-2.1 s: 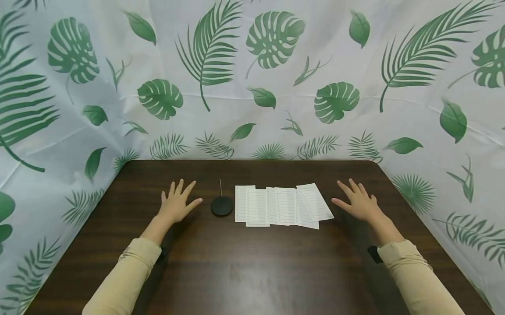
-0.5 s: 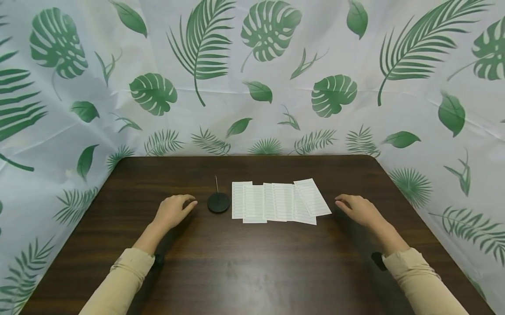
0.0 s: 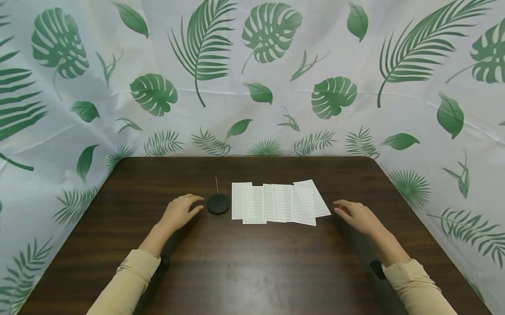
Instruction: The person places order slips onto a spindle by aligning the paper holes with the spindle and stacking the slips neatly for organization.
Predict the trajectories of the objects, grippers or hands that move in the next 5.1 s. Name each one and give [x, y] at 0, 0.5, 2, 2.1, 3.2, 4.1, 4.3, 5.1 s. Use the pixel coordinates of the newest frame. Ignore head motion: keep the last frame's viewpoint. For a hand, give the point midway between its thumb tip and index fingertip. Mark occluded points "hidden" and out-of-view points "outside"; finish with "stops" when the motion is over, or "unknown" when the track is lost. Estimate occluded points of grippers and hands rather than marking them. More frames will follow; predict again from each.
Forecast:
left hand: [212, 203] [223, 200] stops
right hand: [342, 207] [336, 205] [319, 198] [319, 198] [320, 201] [322, 198] [323, 198] [325, 201]

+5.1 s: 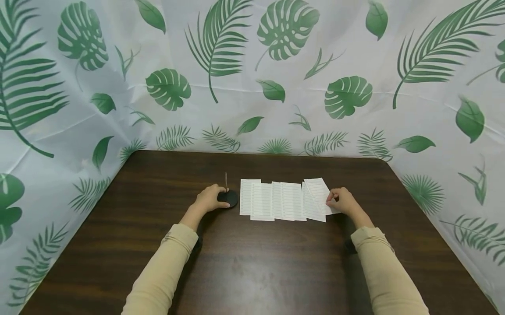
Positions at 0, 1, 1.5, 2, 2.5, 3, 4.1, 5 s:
white order slip: [320, 196] [321, 195] [325, 195] [327, 194] [329, 189] [324, 185] [291, 185] [271, 182]
left hand: [236, 197] [237, 196] [237, 197] [236, 196] [236, 197] [237, 197] [238, 197] [232, 181]
right hand: [335, 202] [334, 196] [334, 197] [337, 194] [341, 189] [336, 186] [303, 183] [281, 179]

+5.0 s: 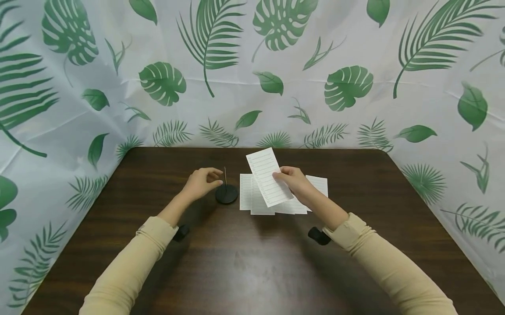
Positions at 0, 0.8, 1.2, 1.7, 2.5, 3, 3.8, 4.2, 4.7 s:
white order slip: [270, 177] [255, 180] [245, 179] [238, 176] [237, 179] [237, 178] [236, 185] [236, 194] [237, 203]
left hand: [231, 176] [244, 167] [240, 166] [232, 161] [231, 163] [231, 164] [231, 170] [231, 181] [231, 190]
right hand: [281, 174] [267, 178] [259, 179] [252, 177] [251, 178] [252, 178] [251, 186] [252, 194] [254, 203]

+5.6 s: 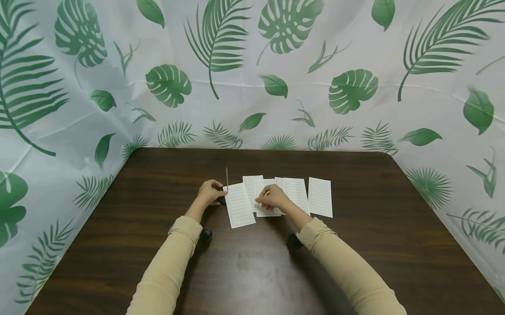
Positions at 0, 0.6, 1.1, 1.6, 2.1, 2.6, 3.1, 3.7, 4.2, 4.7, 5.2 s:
white order slip: [267, 197] [267, 197] [266, 199] [270, 196] [269, 193] [266, 190] [269, 184] [277, 190] [274, 187] stops
right hand: [267, 201] [274, 193] [275, 197] [275, 197] [273, 194] [273, 191] [279, 182] [286, 182] [289, 177] [288, 186] [289, 186]

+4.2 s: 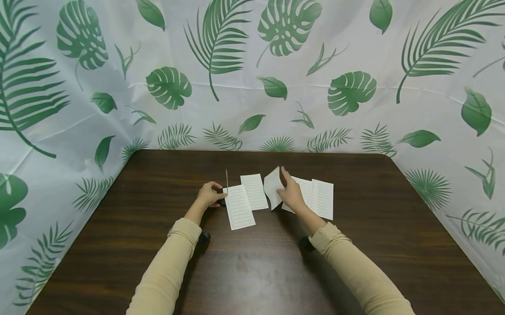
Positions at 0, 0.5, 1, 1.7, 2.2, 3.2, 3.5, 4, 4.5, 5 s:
white order slip: [274, 188] [272, 188] [271, 187] [268, 184] [269, 181] [256, 185] [252, 185] [244, 178] stops
left hand: [233, 192] [233, 192] [234, 191] [224, 181] [234, 177] [249, 173] [245, 172] [237, 165] stops
right hand: [288, 179] [288, 187] [289, 188] [285, 186] [287, 183] [274, 193] [270, 191] [262, 187] stops

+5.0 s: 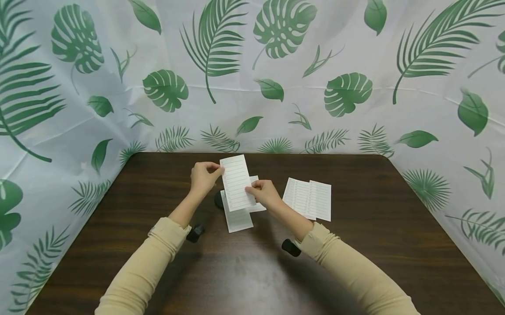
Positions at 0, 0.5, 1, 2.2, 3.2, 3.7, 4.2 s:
white order slip: [238, 183] [237, 182] [236, 183] [236, 190] [236, 205] stops
left hand: [232, 168] [231, 168] [230, 169] [230, 177] [231, 192] stops
right hand: [255, 190] [255, 190] [253, 190] [254, 196] [256, 212] [256, 214] [256, 216]

